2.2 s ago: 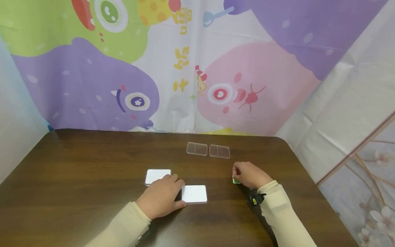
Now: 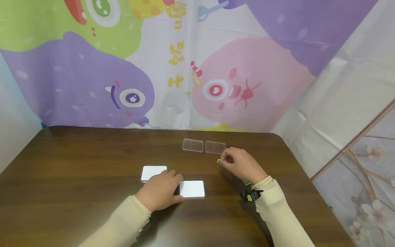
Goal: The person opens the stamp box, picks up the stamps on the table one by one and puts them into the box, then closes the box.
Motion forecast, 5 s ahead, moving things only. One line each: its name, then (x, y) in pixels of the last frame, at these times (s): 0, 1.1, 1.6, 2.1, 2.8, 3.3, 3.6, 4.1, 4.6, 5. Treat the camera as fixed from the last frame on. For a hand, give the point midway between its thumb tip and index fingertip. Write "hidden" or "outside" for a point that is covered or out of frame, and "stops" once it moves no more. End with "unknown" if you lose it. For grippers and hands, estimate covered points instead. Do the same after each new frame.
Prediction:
green stamp: (220, 161) (184, 189) stops
right hand: (218, 161) (184, 183) (183, 181) (184, 185) (184, 186) (185, 186) (195, 177) (232, 168) (243, 178) (243, 179)

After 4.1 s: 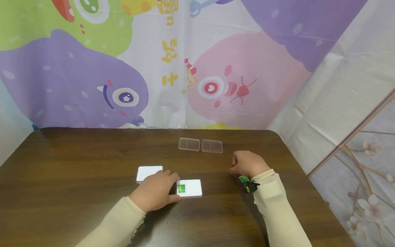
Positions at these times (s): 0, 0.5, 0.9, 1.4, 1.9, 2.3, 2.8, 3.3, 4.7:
green stamp: (244, 179) (244, 180) (244, 181) (243, 181) (233, 177) (232, 175) (231, 174) stops
right hand: (229, 167) (240, 176) (240, 178) (240, 178) (228, 170) (230, 175) (229, 174) (228, 173) (227, 172)

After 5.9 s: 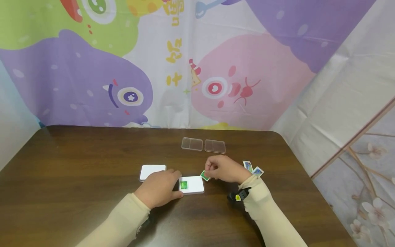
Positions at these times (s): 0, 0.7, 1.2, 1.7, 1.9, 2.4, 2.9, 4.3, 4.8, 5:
white stamp box base: (191, 185) (191, 185) (191, 184) (191, 185) (191, 184) (191, 185) (191, 185) (205, 171) (210, 165) (210, 164)
green stamp: (184, 185) (184, 185) (184, 185) (184, 185) (184, 185) (184, 185) (184, 185) (199, 170) (203, 164) (204, 163)
green stamp: (205, 176) (197, 183) (197, 182) (196, 183) (196, 183) (196, 184) (196, 183) (210, 170) (214, 164) (215, 163)
right hand: (204, 171) (196, 177) (196, 180) (196, 180) (196, 180) (195, 178) (195, 180) (207, 168) (211, 162) (212, 162)

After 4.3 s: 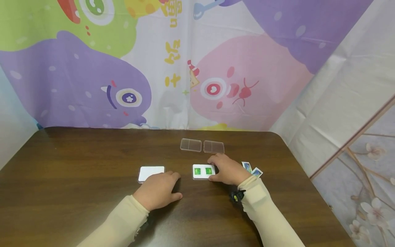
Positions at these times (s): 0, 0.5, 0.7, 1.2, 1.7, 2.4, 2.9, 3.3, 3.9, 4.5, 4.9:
white stamp box base: (204, 172) (208, 166) stops
white stamp box base: (151, 173) (151, 173) (151, 173) (151, 173) (151, 173) (153, 174) (155, 176) (164, 180) (176, 185) (179, 187) (179, 187)
green stamp: (197, 171) (202, 165) stops
green stamp: (209, 171) (213, 165) (214, 164) stops
blue landscape stamp: (247, 167) (247, 167) (247, 167) (247, 167) (247, 167) (247, 167) (245, 165) (244, 165) (239, 167) stops
left hand: (179, 184) (179, 184) (179, 184) (179, 184) (177, 182) (153, 172) (154, 176) (162, 179) (174, 184) stops
right hand: (206, 169) (210, 163) (210, 162) (212, 160) (217, 157) (238, 163) (243, 166) (241, 167) (235, 167) stops

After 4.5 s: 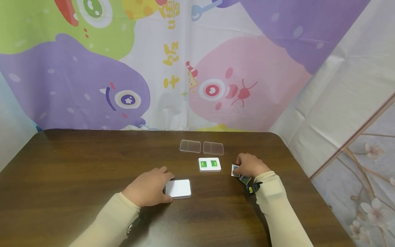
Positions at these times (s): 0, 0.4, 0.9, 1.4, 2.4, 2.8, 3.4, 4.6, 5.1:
blue landscape stamp: (236, 170) (236, 170) (236, 170) (234, 170) (231, 170) (230, 169) (231, 168) (232, 163) (225, 162)
right hand: (232, 167) (232, 168) (231, 168) (230, 168) (227, 168) (226, 169) (227, 165) (227, 159) (220, 157)

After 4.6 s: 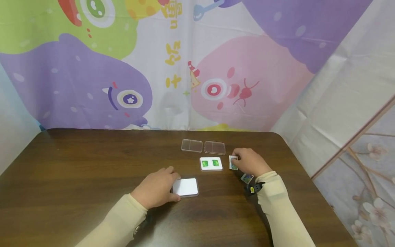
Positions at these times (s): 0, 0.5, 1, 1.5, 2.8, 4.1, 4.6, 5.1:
blue landscape stamp: (233, 163) (227, 162) (209, 172) (195, 184) (192, 186) stops
right hand: (229, 159) (222, 157) (206, 167) (191, 178) (192, 184) (190, 183) (192, 181) (232, 166)

